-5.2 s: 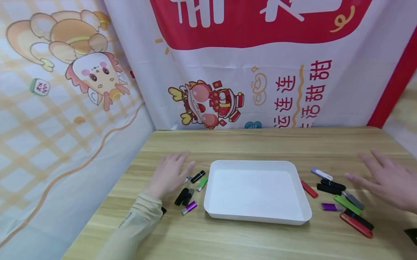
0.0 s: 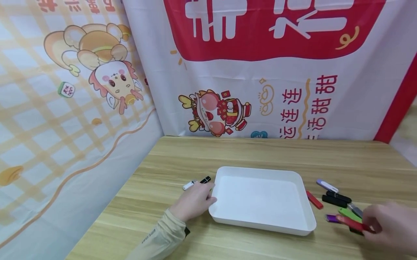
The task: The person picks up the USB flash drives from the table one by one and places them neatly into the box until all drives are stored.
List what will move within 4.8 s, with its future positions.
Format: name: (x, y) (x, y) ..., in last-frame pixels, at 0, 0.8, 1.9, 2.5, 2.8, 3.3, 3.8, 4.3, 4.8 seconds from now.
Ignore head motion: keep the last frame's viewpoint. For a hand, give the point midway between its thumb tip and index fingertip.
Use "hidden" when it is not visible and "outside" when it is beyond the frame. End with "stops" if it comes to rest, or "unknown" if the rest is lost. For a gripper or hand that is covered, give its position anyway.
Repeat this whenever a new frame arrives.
red USB flash drive: (354, 225) (309, 181) (289, 174) (281, 181) (284, 182) stops
right hand: (357, 230) (312, 189) (293, 180) (284, 185) (284, 184) (286, 184) (285, 185) (287, 184) (317, 193)

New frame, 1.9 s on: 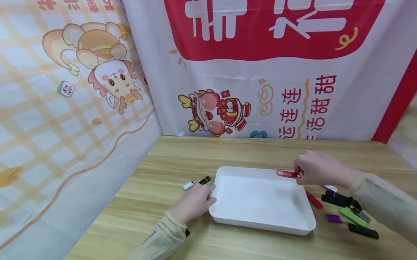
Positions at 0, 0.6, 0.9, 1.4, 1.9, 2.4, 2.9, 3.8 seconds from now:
red USB flash drive: (289, 174) (281, 181) (283, 182) stops
right hand: (292, 179) (284, 184) (284, 183) (286, 184) (285, 184) (287, 184) (316, 193) unknown

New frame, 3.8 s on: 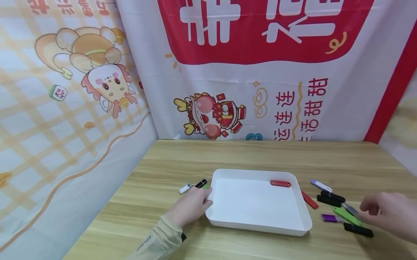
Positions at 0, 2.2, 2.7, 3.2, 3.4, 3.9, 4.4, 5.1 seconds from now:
black USB flash drive: (358, 230) hidden hidden hidden (346, 210) (335, 204) (314, 192) (289, 183)

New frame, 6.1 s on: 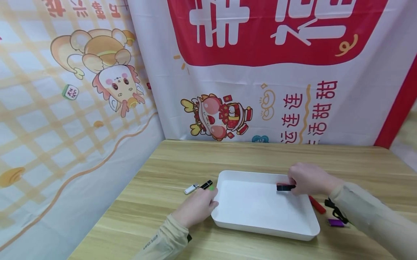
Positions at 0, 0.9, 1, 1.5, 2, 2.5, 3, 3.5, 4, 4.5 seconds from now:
right hand: (288, 190) (286, 190) (286, 190) (287, 190) (291, 187) (315, 194) (335, 203) (340, 211) (341, 212) (337, 218)

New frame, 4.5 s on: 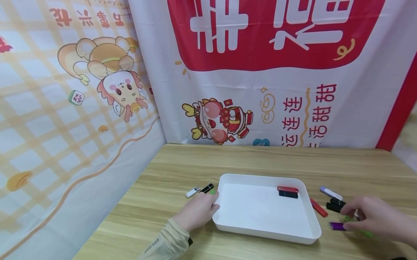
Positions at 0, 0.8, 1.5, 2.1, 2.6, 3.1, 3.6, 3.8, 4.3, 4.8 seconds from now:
purple USB flash drive: (338, 226) (338, 227) (338, 227) (339, 227) (339, 228) (339, 229) (338, 227) (339, 225) (336, 216) (326, 205)
right hand: (338, 220) (337, 224) (339, 227) (340, 228) (343, 231) (342, 230) (343, 229) (343, 228) (341, 219) (331, 209)

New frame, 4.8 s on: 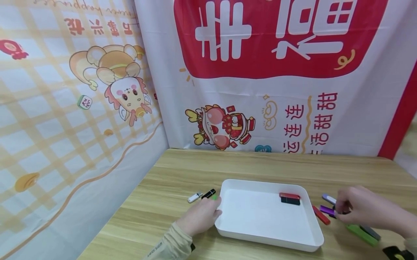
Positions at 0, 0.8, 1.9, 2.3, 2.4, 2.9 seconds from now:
purple USB flash drive: (328, 211) (296, 195) (290, 203) stops
right hand: (333, 215) (300, 199) (295, 205) stops

